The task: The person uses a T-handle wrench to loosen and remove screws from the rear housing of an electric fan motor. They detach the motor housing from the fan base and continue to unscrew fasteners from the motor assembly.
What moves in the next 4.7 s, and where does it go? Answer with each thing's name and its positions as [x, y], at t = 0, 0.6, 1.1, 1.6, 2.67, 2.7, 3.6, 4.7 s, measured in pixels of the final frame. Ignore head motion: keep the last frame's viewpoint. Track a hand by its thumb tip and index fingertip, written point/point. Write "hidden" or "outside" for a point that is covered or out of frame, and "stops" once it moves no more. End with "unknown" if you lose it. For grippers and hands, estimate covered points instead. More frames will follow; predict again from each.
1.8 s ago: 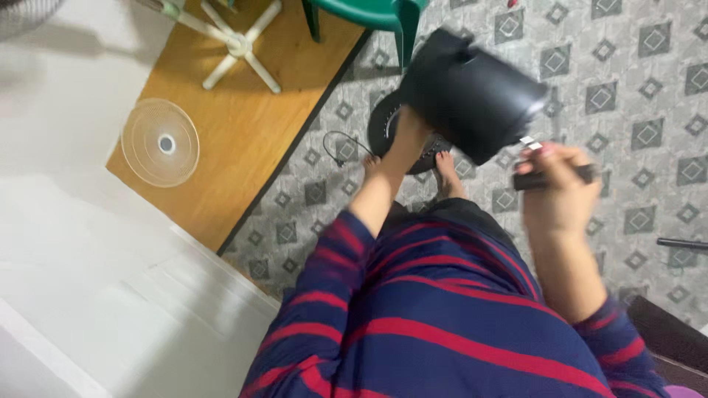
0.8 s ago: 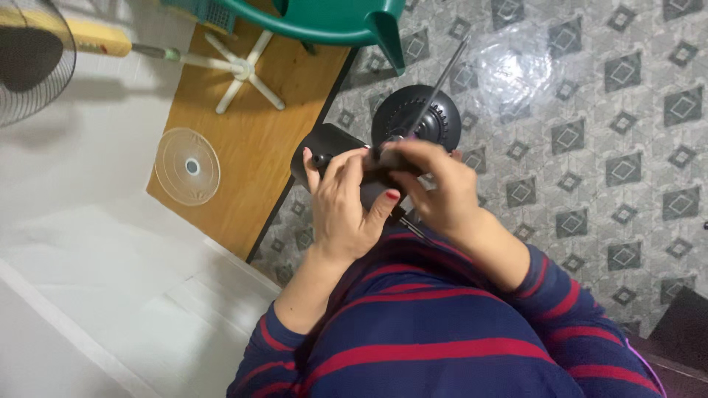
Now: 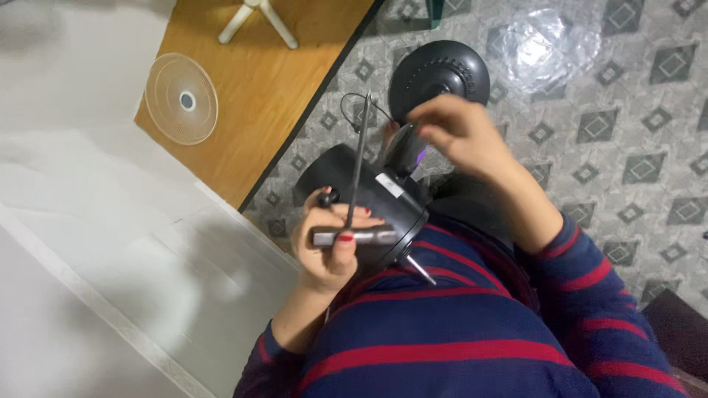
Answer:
black and purple pedestal fan without blades: [389, 177] [390, 170] [394, 168] [402, 169] [409, 169] [409, 167] [419, 152] [430, 152]
metal T-handle wrench: [351, 219] [351, 211] [360, 212] [374, 217] [375, 213] [376, 212] [377, 185] [376, 182]
left hand: [350, 229]/[344, 227] [352, 220]/[344, 218] [365, 223]/[354, 220] [381, 226]/[364, 226] [380, 220]/[367, 225] [381, 220]/[367, 224] [385, 195]/[370, 192] [382, 190]/[370, 188]
right hand: [419, 132]/[410, 115] [398, 173]/[412, 164] [400, 144]/[418, 170] [404, 161]/[422, 177] [415, 162]/[426, 185] [410, 167]/[423, 187] [410, 165]/[424, 165] [430, 163]/[423, 144]

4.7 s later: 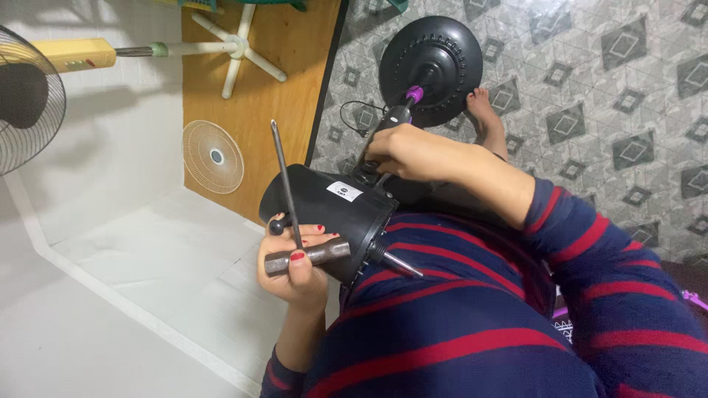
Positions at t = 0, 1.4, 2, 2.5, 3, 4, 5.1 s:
black and purple pedestal fan without blades: [363, 177] [354, 182] [356, 186] [350, 183] [362, 140] [382, 72] hidden
metal T-handle wrench: [298, 239] [290, 242] [293, 241] [290, 241] [291, 192] [370, 117] [405, 96]
left hand: [297, 249]/[302, 241] [284, 256]/[288, 247] [286, 254]/[295, 245] [284, 254]/[290, 244] [287, 197]/[288, 196] [310, 74]/[299, 86] unknown
right hand: [384, 176]/[370, 161] [361, 162]/[373, 164] [388, 179]/[377, 173] [359, 172]/[374, 166] [392, 137]/[379, 125] [385, 123]/[377, 114] [377, 100]/[380, 85]

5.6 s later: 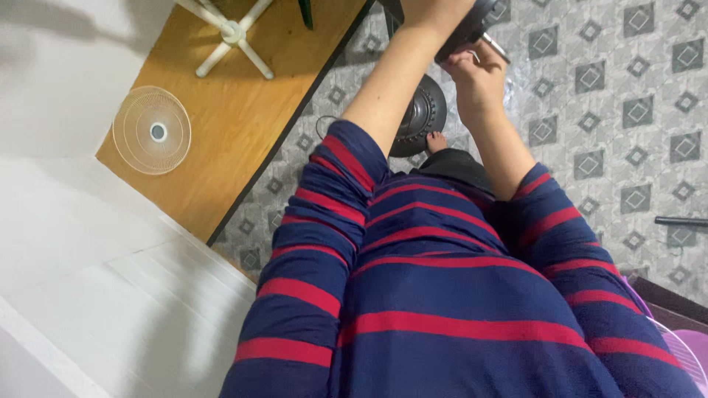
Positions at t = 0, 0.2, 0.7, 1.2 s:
metal T-handle wrench: [476, 53] [487, 52] [534, 49] [584, 106]
right hand: [458, 60]/[459, 44] [501, 55]/[511, 42] [517, 49]/[543, 19] [581, 90]/[557, 115]

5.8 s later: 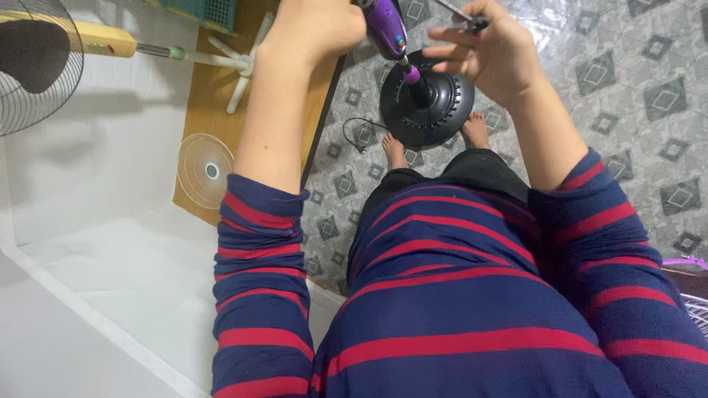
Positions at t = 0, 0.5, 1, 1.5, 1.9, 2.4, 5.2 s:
black and purple pedestal fan without blades: hidden hidden [391, 32] [371, 18] stops
metal T-handle wrench: [467, 18] [472, 12] [464, 18] [467, 17] [464, 32] [468, 22] [487, 0]
right hand: [475, 28]/[463, 13] [480, 7]/outside [456, 42]/[456, 9] [489, 5]/outside [457, 49]/[461, 26] [481, 19]/[471, 32] [477, 22]/[488, 3]

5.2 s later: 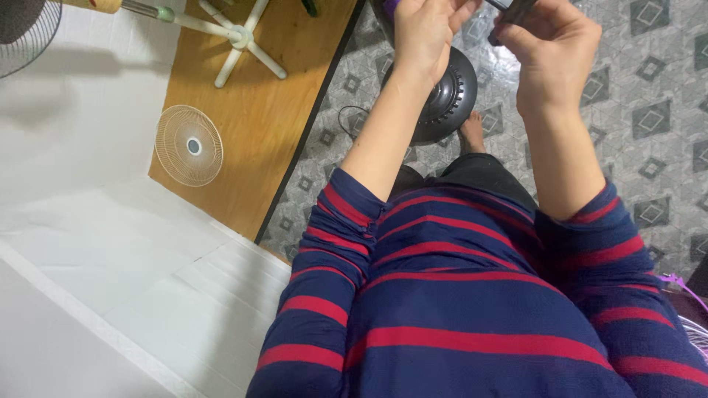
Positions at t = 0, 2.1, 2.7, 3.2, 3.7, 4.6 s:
metal T-handle wrench: [507, 8] [510, 19] [513, 13] [505, 22] [495, 21] [495, 28]
left hand: outside outside outside outside outside [444, 0]/[452, 1]
right hand: [498, 26]/[511, 8] [527, 10]/outside [505, 27]/[514, 8] [510, 35]/[507, 8] [500, 25]/[493, 12] [494, 31]/[495, 27]

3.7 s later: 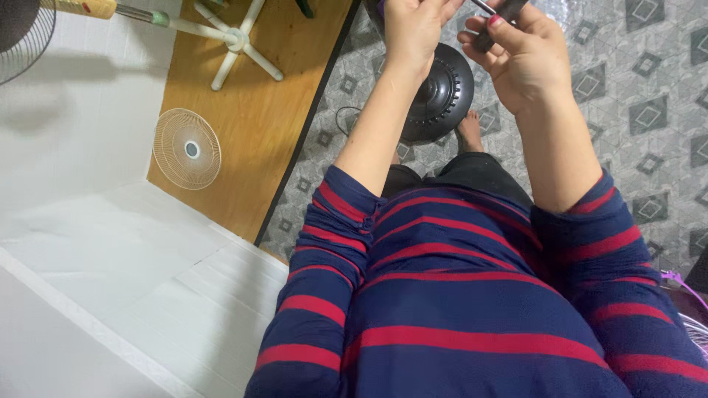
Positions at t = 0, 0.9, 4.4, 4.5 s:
black and purple pedestal fan without blades: [379, 11] [379, 11] hidden outside
metal T-handle wrench: [491, 14] [491, 21] outside outside
right hand: [496, 18]/[489, 4] [490, 24]/[491, 20] [510, 1]/outside [508, 9]/outside

